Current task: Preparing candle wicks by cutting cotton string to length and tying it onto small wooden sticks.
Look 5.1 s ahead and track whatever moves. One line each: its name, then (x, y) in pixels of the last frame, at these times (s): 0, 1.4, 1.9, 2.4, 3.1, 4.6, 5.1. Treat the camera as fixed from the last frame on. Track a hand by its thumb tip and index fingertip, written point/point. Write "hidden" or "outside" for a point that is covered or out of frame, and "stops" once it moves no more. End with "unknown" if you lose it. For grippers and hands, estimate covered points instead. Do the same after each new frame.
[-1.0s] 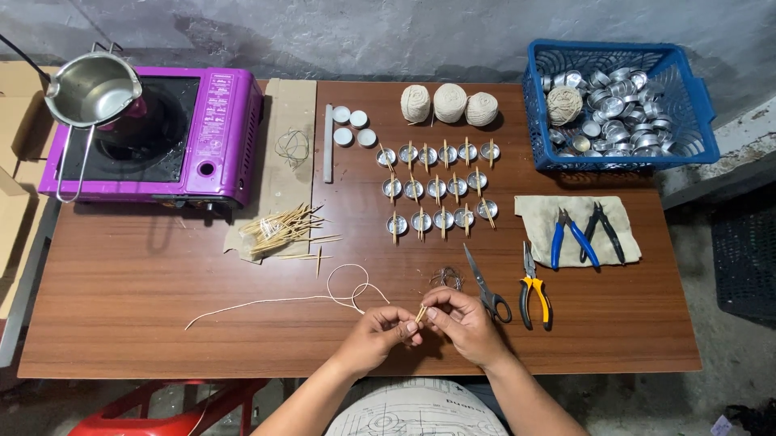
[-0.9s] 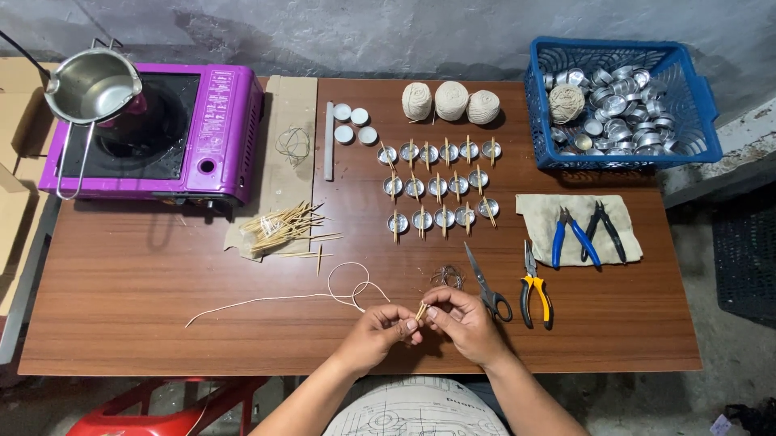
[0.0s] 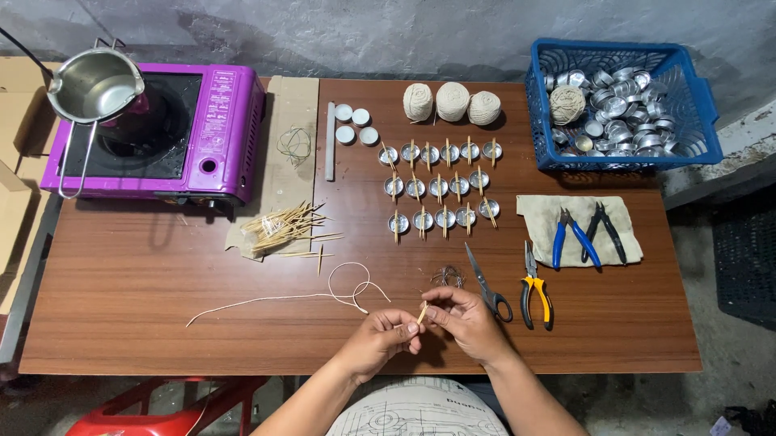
small wooden sticks with wick: (422, 314) (419, 309) (416, 307) (418, 305) (422, 311) (393, 284) (403, 270)
left hand: (416, 328)/(420, 330) (414, 320)/(417, 324) (411, 315)/(413, 311) (412, 317)/(415, 309) (417, 317)/(421, 328) (394, 293)/(401, 294) (407, 278)/(414, 277)
right hand: (427, 315)/(422, 299) (427, 316)/(418, 305) (421, 314)/(416, 299) (426, 306)/(420, 301) (430, 305)/(425, 306) (450, 290)/(456, 264) (439, 292)/(447, 268)

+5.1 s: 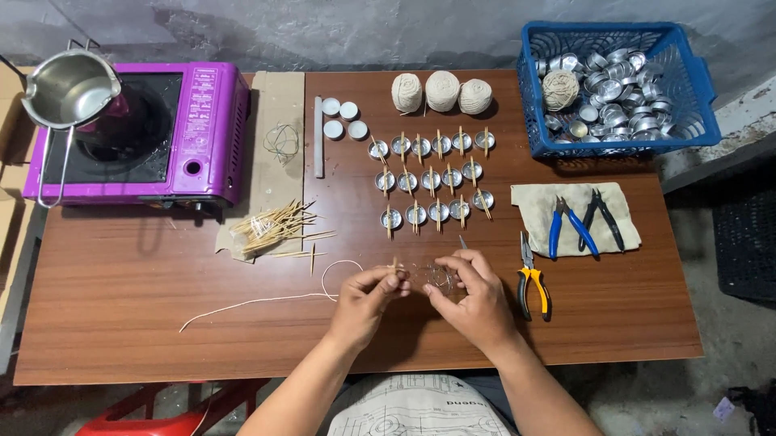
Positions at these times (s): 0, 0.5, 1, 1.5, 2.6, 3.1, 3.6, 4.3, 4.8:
small wooden sticks with wick: (395, 268) (375, 247) (375, 251) (369, 266) (400, 272) (413, 275) (422, 279) (430, 281) (433, 281)
tangled bundle of thin wire: (443, 277) (429, 288) (473, 273) (478, 280) (493, 274) stops
left hand: (399, 276)/(406, 274) (378, 258)/(383, 253) (378, 266)/(386, 264) (372, 279)/(380, 277) (401, 283)/(409, 282) (412, 286)/(417, 285) (416, 293)/(422, 290) (421, 295)/(421, 288) (410, 296)/(422, 294)
right hand: (432, 289)/(439, 264) (435, 306)/(430, 293) (475, 283)/(472, 266) (458, 286)/(469, 273) (428, 284)/(425, 282) (429, 284)/(420, 283) (422, 285)/(423, 294) (428, 284)/(427, 290) (429, 285)/(433, 297)

